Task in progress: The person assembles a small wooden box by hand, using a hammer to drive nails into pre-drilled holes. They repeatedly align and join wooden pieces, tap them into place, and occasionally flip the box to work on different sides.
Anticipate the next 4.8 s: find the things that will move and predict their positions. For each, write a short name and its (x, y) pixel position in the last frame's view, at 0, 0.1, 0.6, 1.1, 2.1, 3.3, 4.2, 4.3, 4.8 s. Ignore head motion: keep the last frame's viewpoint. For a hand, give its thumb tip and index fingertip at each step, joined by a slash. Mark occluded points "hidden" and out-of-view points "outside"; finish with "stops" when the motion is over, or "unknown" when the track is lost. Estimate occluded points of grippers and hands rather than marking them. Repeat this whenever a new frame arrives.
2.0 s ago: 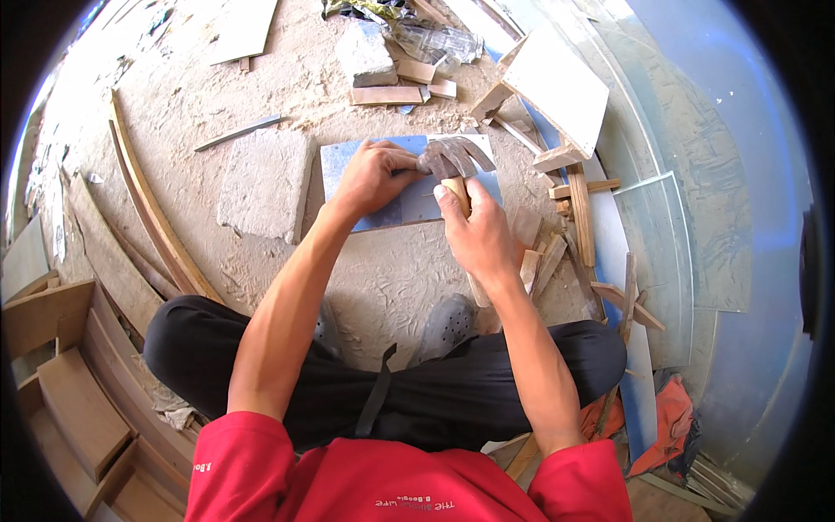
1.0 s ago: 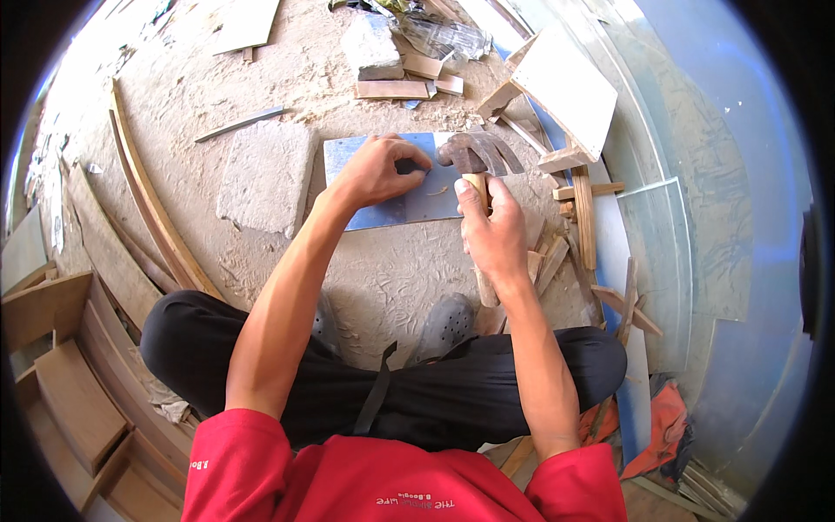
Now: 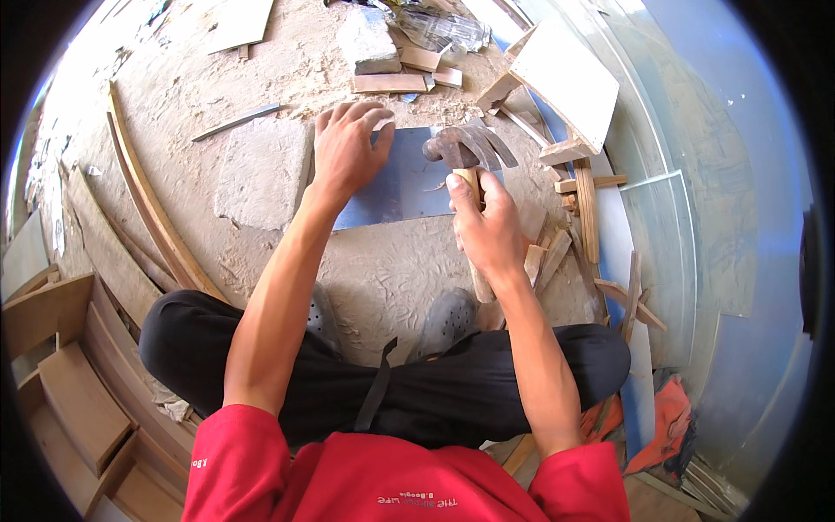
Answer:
claw hammer with wooden handle: (467, 185) (469, 183) (473, 158) (476, 166) (456, 195) (474, 199) (459, 200) (462, 192) (471, 190)
small wooden box with blue panel and T-shaped post: (403, 177) (403, 177) (408, 178) (407, 177) (405, 181) (413, 180) (425, 179) (419, 178) (429, 181)
left hand: (396, 129)/(389, 121) (395, 123)/(378, 122) (410, 127)/(374, 150) (412, 128)/(376, 150) (414, 129)/(376, 149) (422, 130)/(382, 148) (423, 129)/(386, 144) (422, 129)/(384, 145) (425, 131)/(394, 136)
right hand: (451, 178)/(454, 185) (454, 177)/(457, 183) (466, 151)/(465, 167) (465, 165)/(468, 178) (453, 182)/(462, 199) (470, 194)/(477, 202) (452, 189)/(470, 196) (452, 183)/(467, 191) (465, 179)/(475, 182)

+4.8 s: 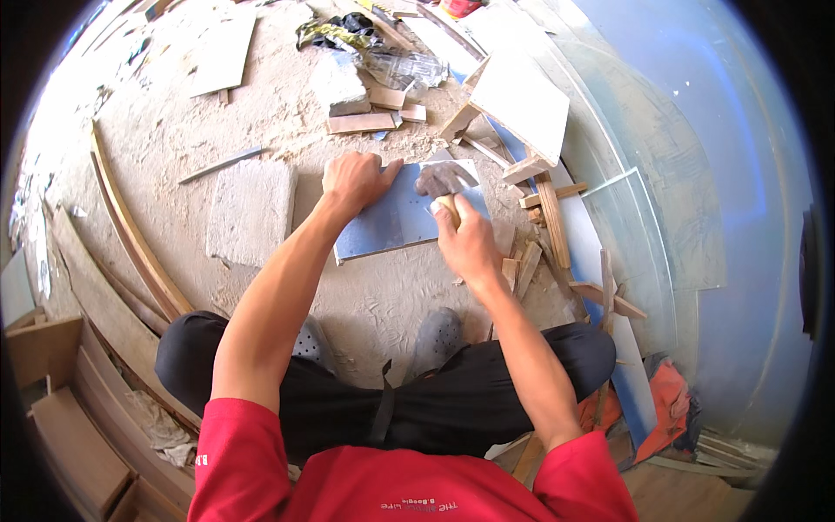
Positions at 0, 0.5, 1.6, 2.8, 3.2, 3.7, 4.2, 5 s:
claw hammer with wooden handle: (447, 209) (528, 178) (482, 234) stops
small wooden box with blue panel and T-shaped post: (406, 209) (407, 203) (347, 169) (369, 190) (405, 215) (394, 204) (406, 204) (377, 204)
left hand: (399, 164)/(371, 171) (405, 265)/(415, 173) (278, 194)/(321, 177) (317, 203)/(354, 200) (321, 216)/(331, 222) (349, 189)/(339, 201) (401, 178)/(395, 181) (388, 210)/(382, 149)
right hand: (440, 202)/(448, 203) (511, 186)/(518, 190) (522, 262)/(539, 143) (422, 210)/(423, 143) (404, 205)/(403, 176) (385, 212)/(389, 176) (444, 210)/(448, 190) (440, 221)/(442, 203)

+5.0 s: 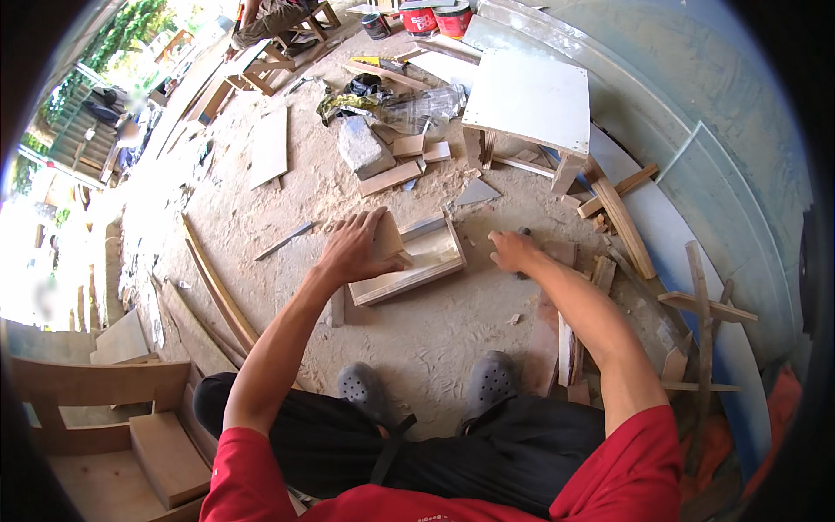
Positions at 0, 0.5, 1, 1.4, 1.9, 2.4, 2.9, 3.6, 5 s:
small wooden box with blue panel and T-shaped post: (402, 257) (404, 257) (403, 257) (403, 257) (403, 257) (403, 257) (403, 257) (403, 257) (283, 243)
left hand: (400, 262)/(380, 206) (412, 239)/(379, 232) (395, 213)/(380, 235) (395, 207)/(381, 231) (351, 210)/(336, 206) (429, 281)/(410, 236) (419, 271)/(414, 241) (349, 232)/(338, 243) (210, 259)/(226, 250)
right hand: (493, 257)/(494, 237) (491, 262)/(493, 246) (492, 264)/(493, 250) stops

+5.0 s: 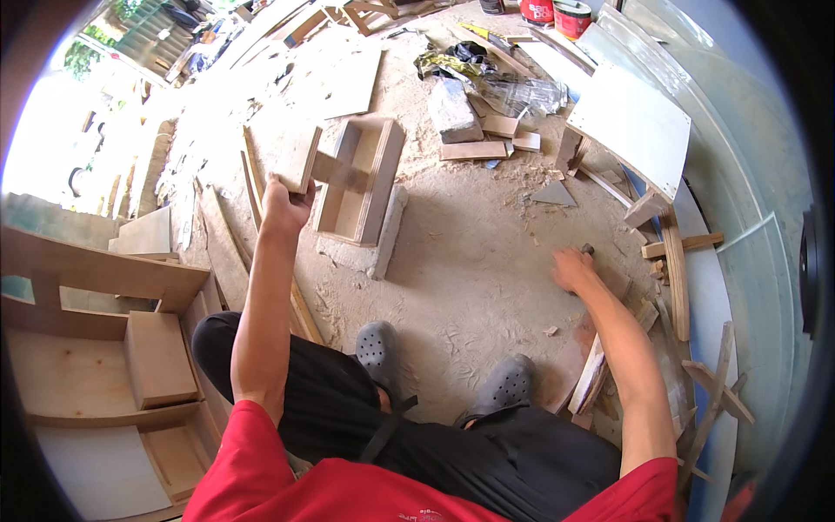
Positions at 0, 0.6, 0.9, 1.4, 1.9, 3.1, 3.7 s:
small wooden box with blue panel and T-shaped post: (352, 179) (326, 223) (333, 224) (333, 224) (335, 221) (534, 212) (518, 206)
left hand: (269, 173)/(288, 168) (258, 202)/(260, 209) (286, 158)/(275, 155) (376, 116)/(365, 150) (337, 184)/(298, 147) (459, 238)/(470, 241) (497, 256)/(501, 253)
right hand: (555, 274)/(558, 258) (549, 267)/(554, 252) (546, 264)/(550, 253) (560, 260)/(566, 260) (551, 270)/(562, 269) (578, 207)/(562, 230) (536, 194)/(562, 192)

